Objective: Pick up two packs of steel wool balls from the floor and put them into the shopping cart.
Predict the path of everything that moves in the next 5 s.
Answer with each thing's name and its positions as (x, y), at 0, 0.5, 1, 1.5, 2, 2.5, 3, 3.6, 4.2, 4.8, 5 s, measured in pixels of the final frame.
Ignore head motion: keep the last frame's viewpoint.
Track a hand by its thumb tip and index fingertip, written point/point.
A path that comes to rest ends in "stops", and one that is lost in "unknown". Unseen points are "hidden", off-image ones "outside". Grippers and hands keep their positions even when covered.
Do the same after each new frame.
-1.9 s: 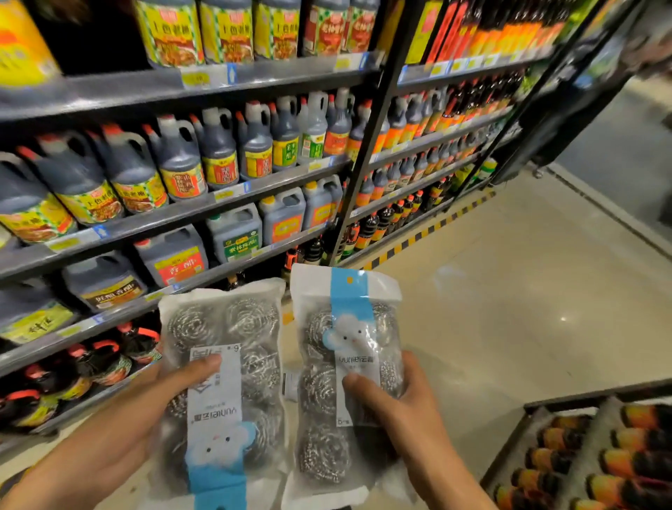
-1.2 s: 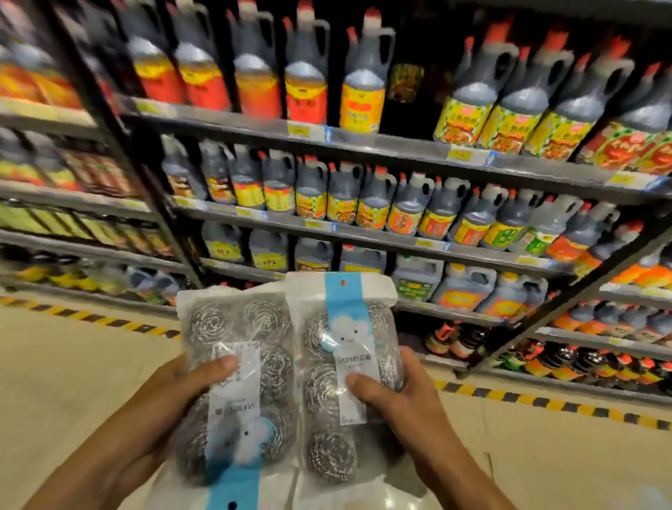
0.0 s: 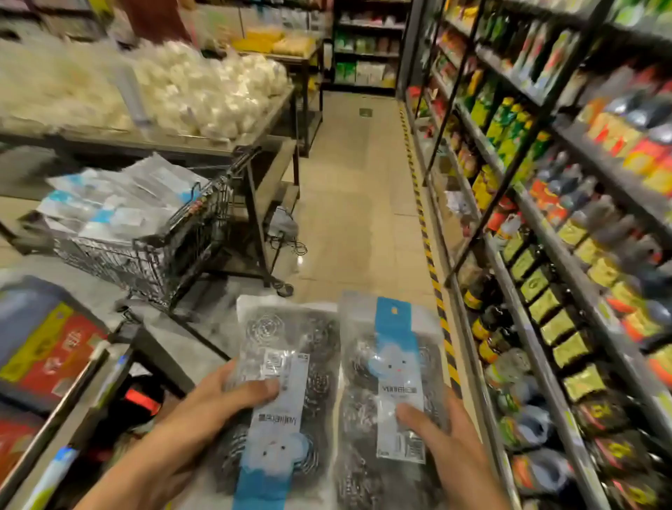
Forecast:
steel wool pack with blue stripe: (279, 405) (280, 295) (205, 203) (152, 180) (110, 145) (66, 165) (101, 198) (102, 199) (84, 195) stops
steel wool pack with blue stripe: (393, 400) (356, 263) (272, 185) (211, 160) (159, 134) (110, 134) (138, 184) (134, 185) (122, 185) stops
left hand: (286, 399)/(290, 378) (286, 260)/(281, 259) (203, 155)/(200, 170) (146, 140)/(147, 145) (100, 98)/(87, 113) (51, 133)/(42, 139) (89, 169)/(74, 179) (96, 176)/(71, 185) (107, 140)/(95, 140) (182, 130)/(167, 125) (196, 146)/(186, 144)
right hand: (394, 415)/(408, 387) (361, 243)/(367, 232) (271, 170)/(270, 155) (213, 134)/(205, 124) (160, 104)/(152, 97) (107, 110)/(105, 105) (131, 162)/(128, 161) (136, 168)/(130, 167) (152, 124)/(148, 121) (190, 118)/(189, 122) (189, 120)/(190, 122)

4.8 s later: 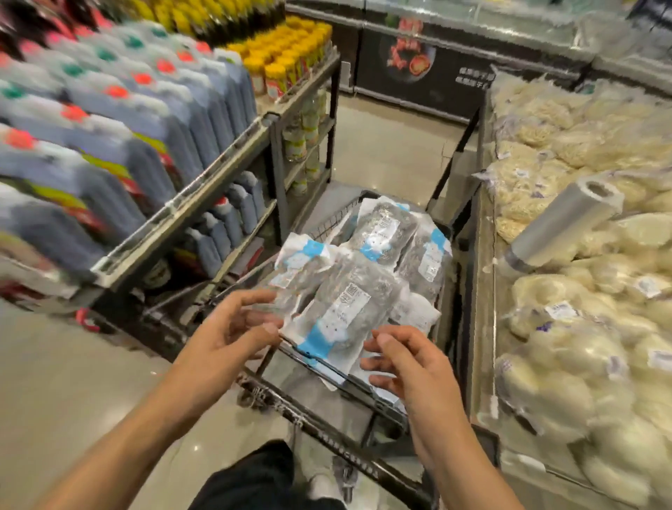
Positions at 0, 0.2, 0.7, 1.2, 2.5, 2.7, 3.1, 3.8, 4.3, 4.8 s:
left hand: (282, 329)/(282, 300) (166, 367)/(175, 344) outside unknown
right hand: (383, 339)/(374, 339) (324, 341)/(316, 344) outside outside outside outside outside outside outside outside

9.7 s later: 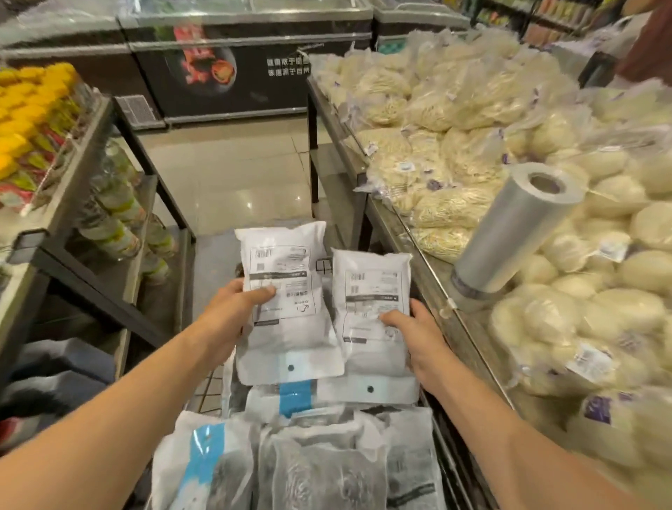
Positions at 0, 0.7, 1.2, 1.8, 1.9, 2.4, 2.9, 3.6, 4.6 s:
steel wool pack with white back: (286, 302) (282, 340) (276, 346) (276, 346) (276, 346) (276, 346) hidden hidden hidden
steel wool pack with white back: (371, 324) (361, 342) (362, 339) (362, 339) (362, 339) (362, 339) hidden hidden hidden
left hand: (275, 294)/(277, 288) (272, 338)/(241, 316) (175, 448)/(164, 405) outside outside unknown
right hand: (382, 321)/(386, 303) (367, 350)/(401, 324) (323, 423)/(350, 381) outside outside unknown

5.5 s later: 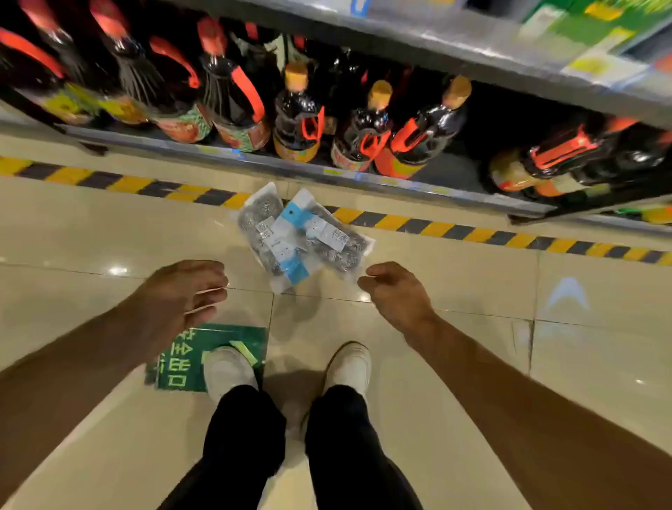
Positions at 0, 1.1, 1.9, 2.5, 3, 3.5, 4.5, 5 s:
steel wool pack with blue stripe: (272, 240) (267, 272) hidden hidden hidden hidden hidden hidden
steel wool pack with blue stripe: (326, 233) (337, 246) hidden hidden hidden hidden hidden hidden
left hand: (222, 276)/(230, 271) (272, 277)/(268, 275) unknown
right hand: (360, 281)/(364, 275) (337, 261)/(351, 252) unknown

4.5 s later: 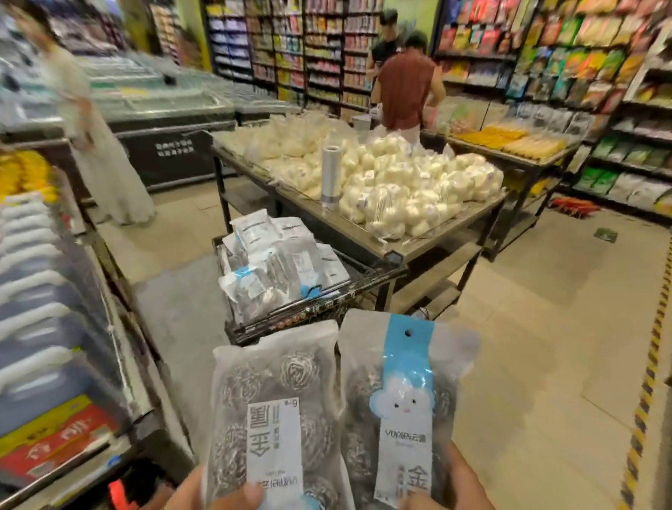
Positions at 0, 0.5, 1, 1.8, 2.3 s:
steel wool pack with blue stripe: hidden hidden hidden (259, 210) (262, 228)
steel wool pack with blue stripe: hidden hidden hidden (295, 201) (294, 219)

